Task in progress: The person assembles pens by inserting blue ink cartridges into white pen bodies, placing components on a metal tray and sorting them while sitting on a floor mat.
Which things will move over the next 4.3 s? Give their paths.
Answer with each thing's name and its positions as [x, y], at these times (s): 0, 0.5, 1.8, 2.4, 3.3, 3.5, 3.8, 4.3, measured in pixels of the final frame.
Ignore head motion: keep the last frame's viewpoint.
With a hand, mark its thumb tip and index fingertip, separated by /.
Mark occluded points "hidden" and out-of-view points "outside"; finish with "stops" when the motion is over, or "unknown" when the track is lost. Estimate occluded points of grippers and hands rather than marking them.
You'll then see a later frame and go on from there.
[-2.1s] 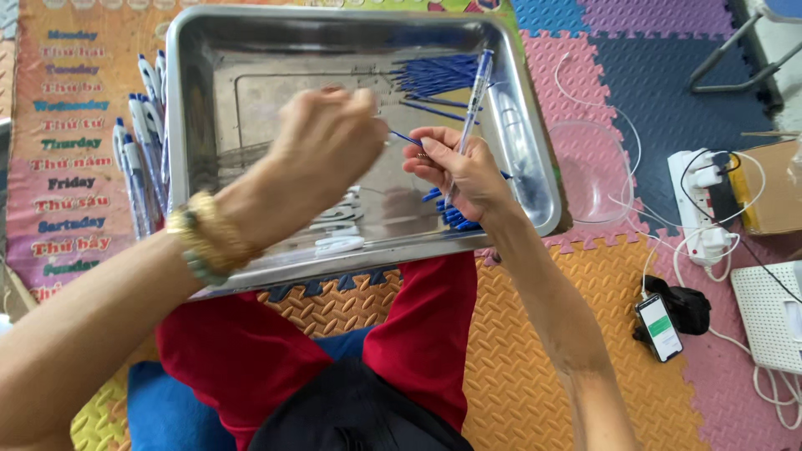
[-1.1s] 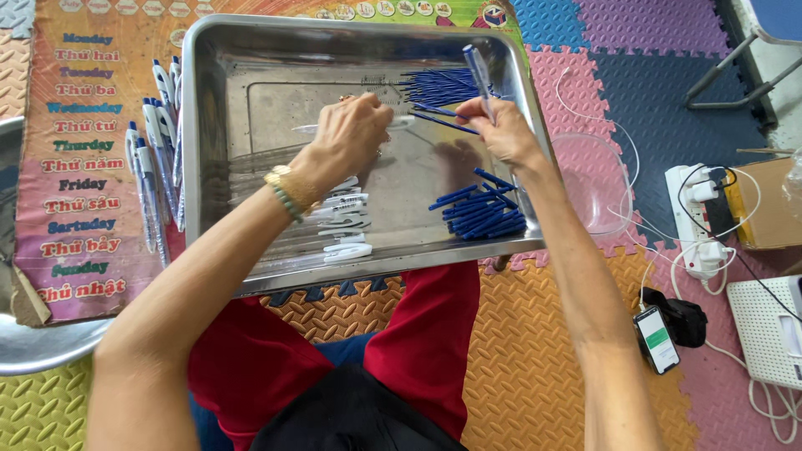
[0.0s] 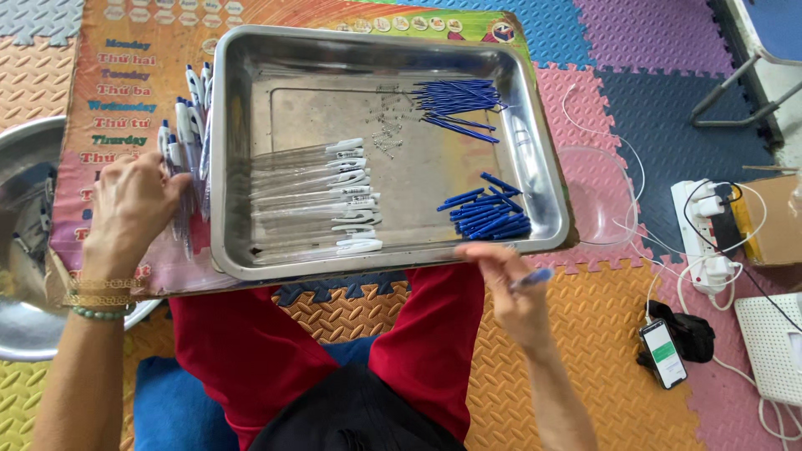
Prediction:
clear pen with blue end: [526, 281] [509, 302] [506, 287] [447, 336] [530, 156] [556, 144] [520, 171] [515, 152]
white and clear pen body: [167, 169] [148, 174] [397, 263] [398, 254] [401, 265] [396, 275] [392, 276] [399, 220]
blue plastic plunger tube: hidden hidden hidden hidden [455, 209] [469, 203] [475, 207] hidden
left hand: [187, 178]/[165, 170] [152, 173]/[153, 186] [394, 245]/[420, 233] [397, 245]/[416, 227] [411, 257]/[438, 235] [410, 265]/[436, 245] [405, 258]/[432, 244] [418, 229]/[417, 212]
right hand: [481, 263]/[469, 252] [464, 289]/[451, 277] [423, 255]/[439, 261] [403, 271]/[411, 277] [487, 175]/[470, 191] [508, 166]/[493, 178] [497, 176]/[491, 185] [482, 181]/[459, 187]

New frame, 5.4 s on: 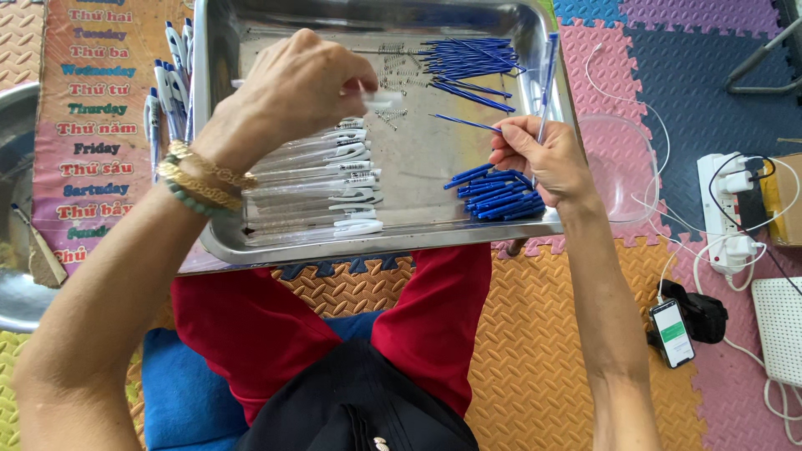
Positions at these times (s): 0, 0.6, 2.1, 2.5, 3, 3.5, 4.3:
clear pen with blue end: [545, 100] [526, 66] [500, 104] [531, 122] [587, 199] [525, 232] [518, 251]
white and clear pen body: [332, 98] [360, 43] [298, 98] stops
white and clear pen body: [153, 138] [153, 138] [158, 159] [153, 155] [181, 150] [382, 231] [395, 240]
thin blue ink cartridge: [469, 123] [471, 88] hidden hidden hidden hidden hidden
left hand: [365, 105]/[370, 93] [387, 80]/[380, 87] [174, 98]/[165, 91] [154, 148]/[149, 153] [205, 161]/[212, 132] [380, 223]/[405, 193] [396, 237]/[418, 202]
right hand: [504, 128]/[493, 132] [508, 96]/[499, 101] [500, 130]/[493, 120] [498, 145]/[487, 139] [565, 180]/[512, 195] [438, 220]/[453, 221] [423, 224]/[440, 225]

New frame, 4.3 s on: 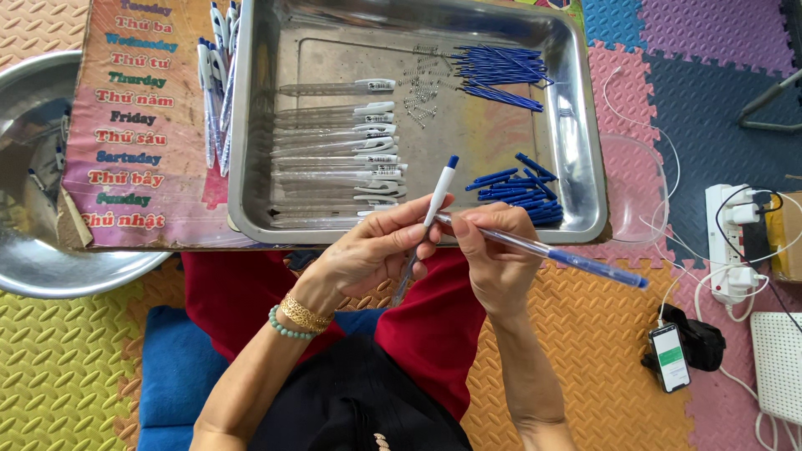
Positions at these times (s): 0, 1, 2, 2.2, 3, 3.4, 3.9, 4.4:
clear pen with blue end: [545, 251] [572, 163] [642, 130] [651, 138] [616, 152] [643, 147] [569, 142] [603, 91]
white and clear pen body: [424, 231] [425, 229] [424, 248] [424, 251] [436, 269] [436, 269] [419, 255] [398, 167]
thin blue ink cartridge: hidden hidden hidden hidden hidden hidden [479, 209] [497, 137]
blue plastic plunger tube: hidden [470, 178] [536, 172] [543, 176] [515, 213] [536, 204] [532, 196] hidden
left hand: [422, 228]/[445, 197] [431, 210]/[460, 195] [436, 232]/[464, 217] [438, 240]/[465, 223] [464, 252]/[491, 226] [464, 252]/[485, 228] [452, 232]/[473, 208] [440, 159]/[453, 147]
right hand: [452, 217]/[469, 220] [485, 172]/[470, 162] [588, 139]/[574, 146] [592, 146]/[581, 149] [549, 173]/[543, 191] [579, 165]/[564, 182] [542, 169]/[536, 171] [552, 108]/[538, 122]

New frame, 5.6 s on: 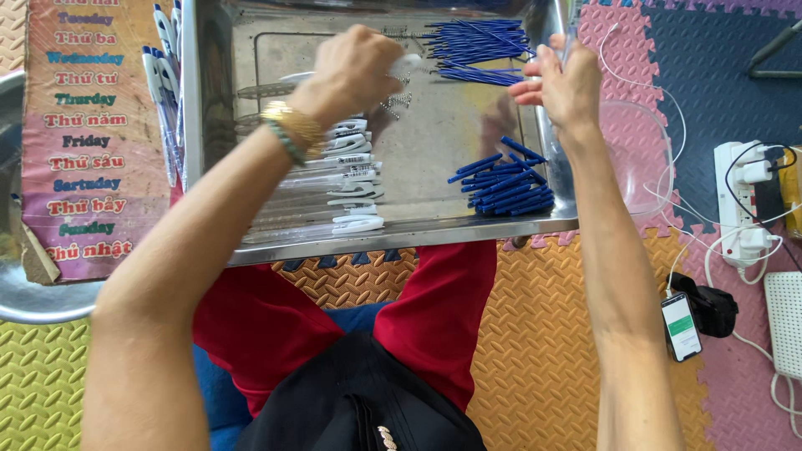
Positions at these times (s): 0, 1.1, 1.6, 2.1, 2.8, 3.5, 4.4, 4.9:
clear pen with blue end: [570, 38] [485, 62] [630, 150] [551, 216] [525, 228] [499, 285] [533, 139] [627, 76]
white and clear pen body: [351, 70] [293, 88] stops
white and clear pen body: [159, 113] [162, 111] [103, 84] [376, 220] [399, 230] [405, 229] [408, 240] [399, 247]
left hand: [392, 80]/[383, 78] [173, 80]/[152, 79] [112, 64]/[106, 57] [385, 214]/[401, 165] [420, 240]/[428, 184] [432, 237]/[429, 189] [428, 208]/[453, 196] [419, 213]/[446, 200]
right hand: [543, 47]/[545, 36] [483, 86]/[476, 73] [582, 145]/[529, 146] [452, 205]/[462, 199] [424, 214]/[439, 212] [415, 221]/[427, 226] [473, 172]/[462, 183] [560, 115]/[540, 132]

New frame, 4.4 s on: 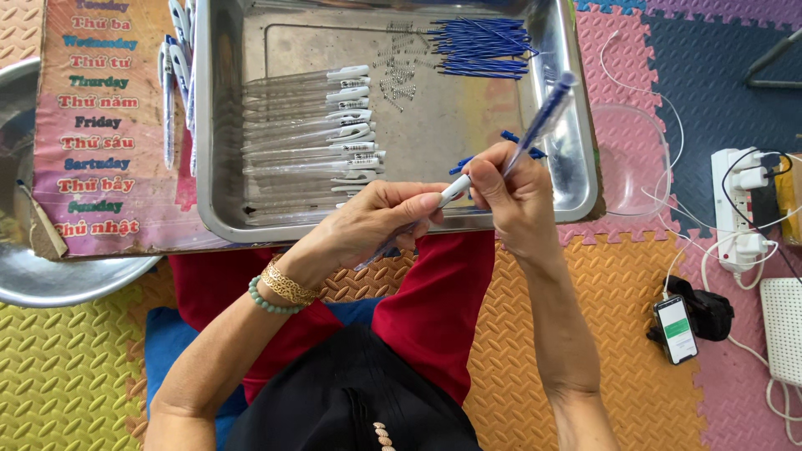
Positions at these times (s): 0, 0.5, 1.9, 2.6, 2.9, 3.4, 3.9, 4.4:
clear pen with blue end: [536, 128] [628, 67] [527, 128] [532, 88] [544, 70] [555, 58] [547, 32] [614, 80]
white and clear pen body: [414, 223] [404, 230] [397, 229] [364, 202] [351, 160] [348, 81] [313, 122] hidden
thin blue ink cartridge: hidden hidden [468, 172] [464, 156] [469, 120] [480, 106] [481, 74] hidden
blue plastic plunger tube: hidden [521, 141] [506, 172] hidden hidden hidden hidden hidden
left hand: [434, 194]/[458, 184] [425, 199]/[451, 189] [439, 194]/[463, 172] [425, 168]/[434, 161] [400, 137]/[403, 128] [379, 94]/[377, 107] [362, 135]/[367, 121] [228, 69]/[264, 51]
right hand: [478, 160]/[467, 171] [563, 105]/[543, 123] [525, 157]/[521, 174] [493, 128]/[493, 139] [515, 100]/[521, 111] [527, 86]/[532, 97] [531, 56]/[527, 57] [584, 102]/[545, 129]

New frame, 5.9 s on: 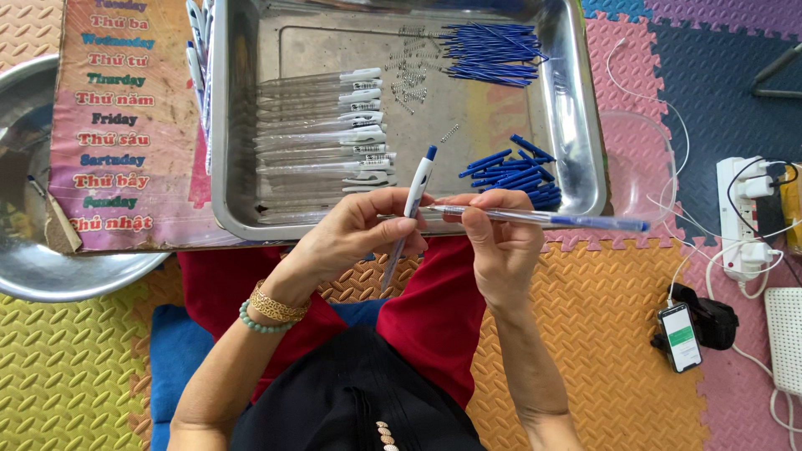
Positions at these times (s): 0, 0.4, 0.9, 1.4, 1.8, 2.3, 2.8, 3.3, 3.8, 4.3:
clear pen with blue end: [539, 218] [528, 232] [529, 234] [474, 304] [550, 140] [563, 95] [553, 127] [554, 138] [501, 132] [557, 119]
white and clear pen body: [409, 215] [411, 218] [416, 221] [419, 220] [418, 232] [424, 244] [417, 243] [409, 189] [399, 94] [362, 83]
blue plastic plunger tube: hidden hidden hidden hidden [470, 170] [493, 174] [514, 182] hidden hidden hidden
left hand: [410, 223]/[428, 203] [417, 225]/[435, 191] [425, 230]/[438, 191] [422, 228]/[433, 192] [426, 234]/[450, 201] [435, 246]/[461, 208] [431, 240]/[455, 208] [417, 198]/[428, 182] [437, 135]/[423, 153] [376, 76]/[399, 85]
right hand: [466, 206]/[476, 208] [444, 211]/[462, 212] [442, 214]/[462, 216] [422, 234]/[432, 240] [483, 167]/[469, 152] [531, 133]/[511, 153] [527, 146]/[531, 156] [517, 152]/[519, 170] [472, 119]/[455, 130] [515, 115]/[502, 119]

